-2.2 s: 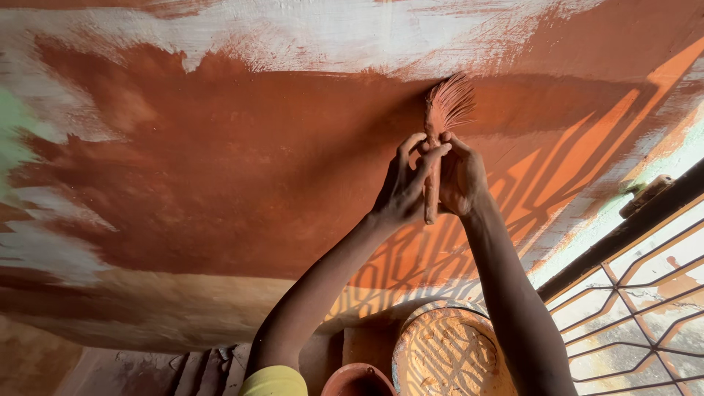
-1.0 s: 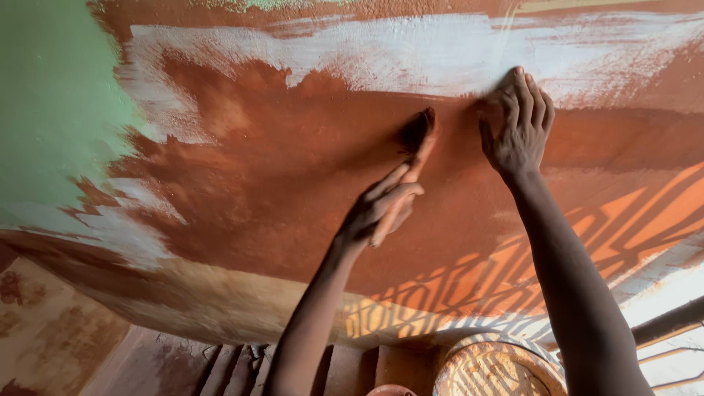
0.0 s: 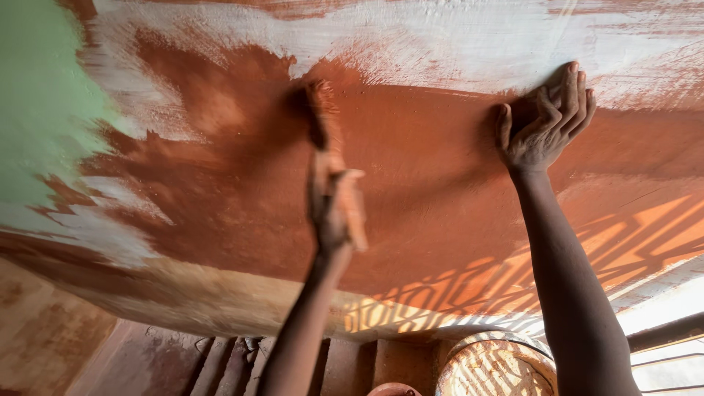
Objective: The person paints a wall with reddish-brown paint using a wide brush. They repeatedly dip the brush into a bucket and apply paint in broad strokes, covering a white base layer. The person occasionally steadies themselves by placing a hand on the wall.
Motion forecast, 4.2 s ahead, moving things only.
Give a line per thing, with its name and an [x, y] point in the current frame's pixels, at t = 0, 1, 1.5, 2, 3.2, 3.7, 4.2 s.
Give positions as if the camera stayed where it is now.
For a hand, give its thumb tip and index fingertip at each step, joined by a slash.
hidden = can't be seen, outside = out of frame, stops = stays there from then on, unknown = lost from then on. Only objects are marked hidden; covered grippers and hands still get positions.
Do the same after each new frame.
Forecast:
wide paint brush: [333, 154] [371, 161] [430, 159] [412, 162] [668, 220] [551, 223] [674, 215]
left hand: [360, 186]/[365, 177] [370, 191]/[374, 184] [448, 188]/[448, 175] [428, 189]/[409, 155] [397, 191]/[408, 158] [488, 205]/[518, 128] [471, 202]/[511, 120]
right hand: [509, 104]/[542, 93] [511, 105]/[546, 91] [511, 123]/[545, 107] [403, 253]/[435, 159] [651, 227]/[687, 214] [539, 240]/[568, 218] [634, 222]/[684, 209]

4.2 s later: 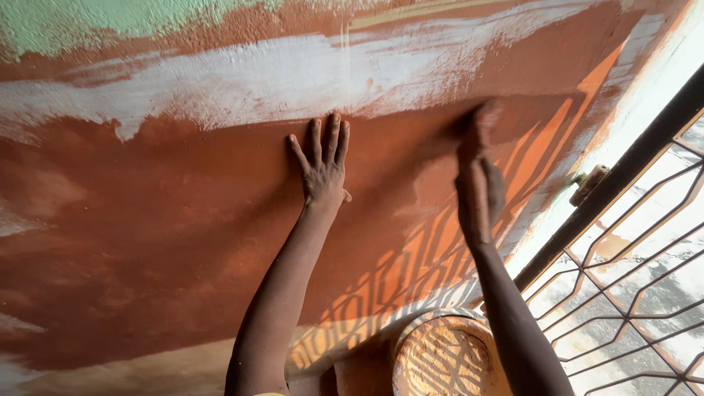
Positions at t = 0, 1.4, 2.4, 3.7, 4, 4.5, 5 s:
wide paint brush: [476, 160] [469, 183] [589, 146] [503, 154] [441, 178] [410, 193] [383, 202]
right hand: [457, 174]/[479, 153] [478, 196]/[480, 174] [572, 146]/[584, 140] [487, 159]/[488, 153] [434, 195]/[439, 176] [408, 212]/[410, 191] [382, 217]/[383, 194]

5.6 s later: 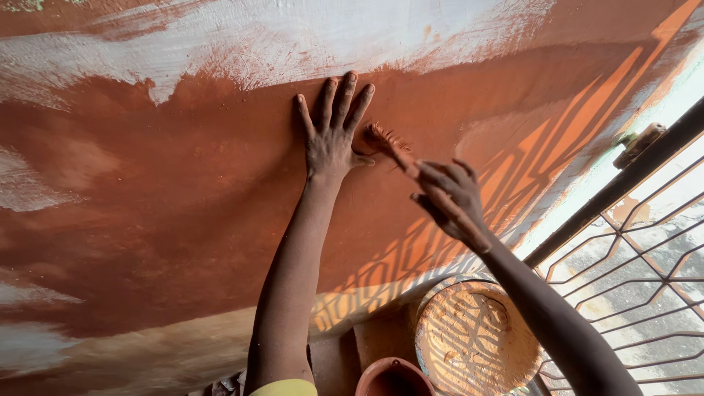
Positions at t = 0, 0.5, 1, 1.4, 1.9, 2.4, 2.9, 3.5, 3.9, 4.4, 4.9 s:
wide paint brush: [416, 173] [392, 181] [475, 126] [528, 120] [356, 198] [340, 206] [382, 72] [471, 42] [469, 82] [408, 82] [454, 100]
left hand: [371, 163]/[367, 87] [347, 132]/[365, 85] [372, 163]/[363, 91] [349, 166]/[349, 122] [310, 186]/[303, 182] [273, 186]/[278, 157] [275, 154]/[271, 134] [359, 130]/[351, 97] [476, 171]/[447, 89] [417, 121]/[407, 89] [449, 121]/[457, 101]
right hand: [420, 190]/[422, 168] [390, 200]/[395, 180] [462, 146]/[479, 127] [516, 129]/[535, 111] [352, 214]/[348, 191] [342, 225]/[330, 203] [381, 92]/[385, 65] [468, 61]/[470, 40] [449, 105]/[475, 68] [469, 111]/[494, 55] [455, 18]/outside

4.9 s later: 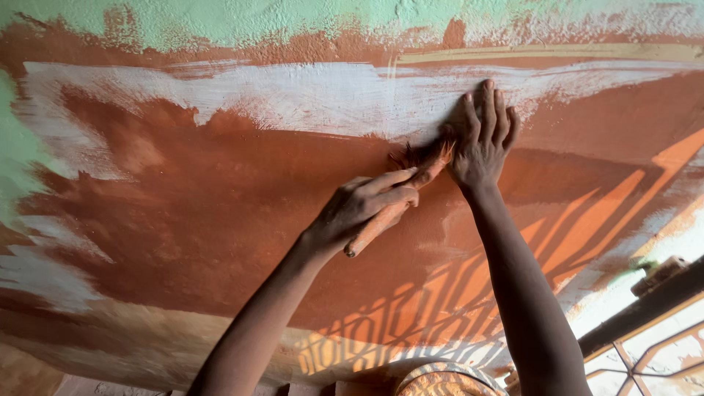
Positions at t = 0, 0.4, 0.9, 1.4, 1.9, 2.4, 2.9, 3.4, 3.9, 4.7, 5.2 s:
wide paint brush: [409, 187] [361, 135] [279, 91] [306, 104] [430, 175] [491, 171] [551, 178] [624, 234] [623, 202] [628, 192] outside
left hand: [403, 202]/[409, 189] [364, 161]/[377, 149] [291, 109]/[278, 92] [293, 121]/[292, 98] [407, 204]/[393, 152] [377, 199]/[369, 115] [377, 197]/[373, 114] [375, 197]/[372, 113] [376, 195]/[376, 112] [443, 201]/[444, 135] [491, 191]/[480, 133]
right hand: [450, 123]/[471, 92] [455, 122]/[475, 94] [455, 118]/[476, 90] [440, 128]/[462, 98] [418, 182]/[407, 181] [452, 179]/[462, 185] [494, 177]/[503, 175] [572, 202]/[572, 200] [571, 210]/[575, 201] [570, 210]/[566, 208] [685, 242]/[701, 235]

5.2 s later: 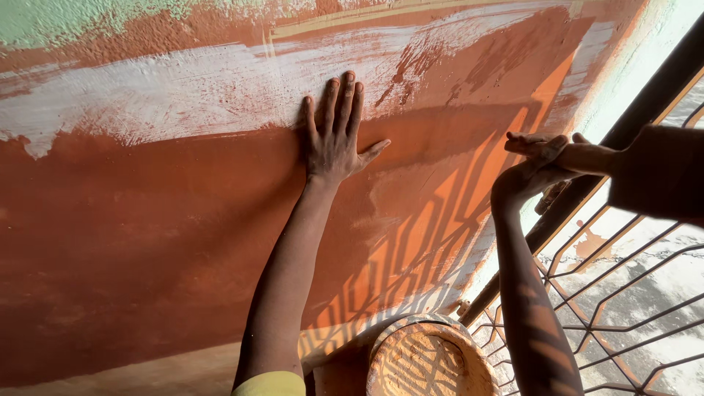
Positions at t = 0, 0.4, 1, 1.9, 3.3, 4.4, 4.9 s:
wide paint brush: [621, 165] [518, 113] [489, 137] [493, 141] [464, 95] [369, 183] [350, 218]
left hand: [389, 141]/[357, 87] [388, 138]/[357, 85] [386, 152]/[356, 88] [362, 174]/[356, 88] [356, 183]/[358, 102] [286, 197]/[276, 149] [282, 221]/[271, 182]
right hand: [549, 137]/[560, 128] [483, 149]/[473, 148] [482, 194]/[503, 141] [527, 175]/[513, 148] [474, 122]/[476, 84] [378, 205]/[381, 175] [362, 239]/[365, 210]

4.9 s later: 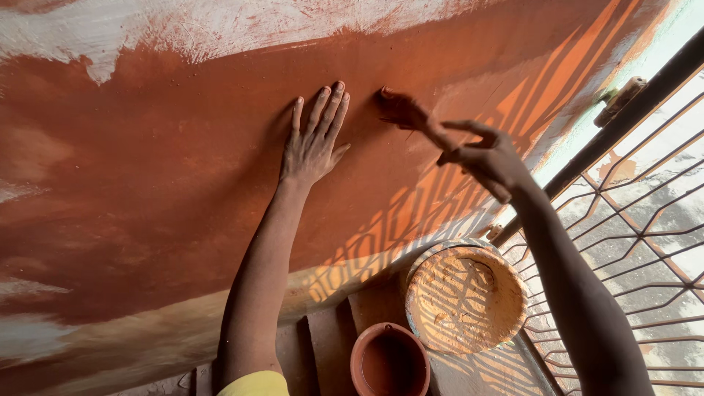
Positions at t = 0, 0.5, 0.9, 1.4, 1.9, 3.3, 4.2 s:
wide paint brush: [435, 132] [380, 216] [368, 215] [434, 170] [346, 178] [328, 219] [380, 207]
left hand: [348, 145]/[344, 96] [343, 143]/[338, 109] [330, 117]/[317, 80] [291, 172]/[280, 137] [285, 189]/[284, 146] [283, 211]/[289, 165] [280, 207]/[283, 162]
right hand: [453, 152]/[449, 122] [393, 229]/[383, 200] [376, 238]/[375, 216] [422, 200]/[446, 163] [354, 201]/[354, 171] [325, 244]/[330, 218] [366, 231]/[388, 205]

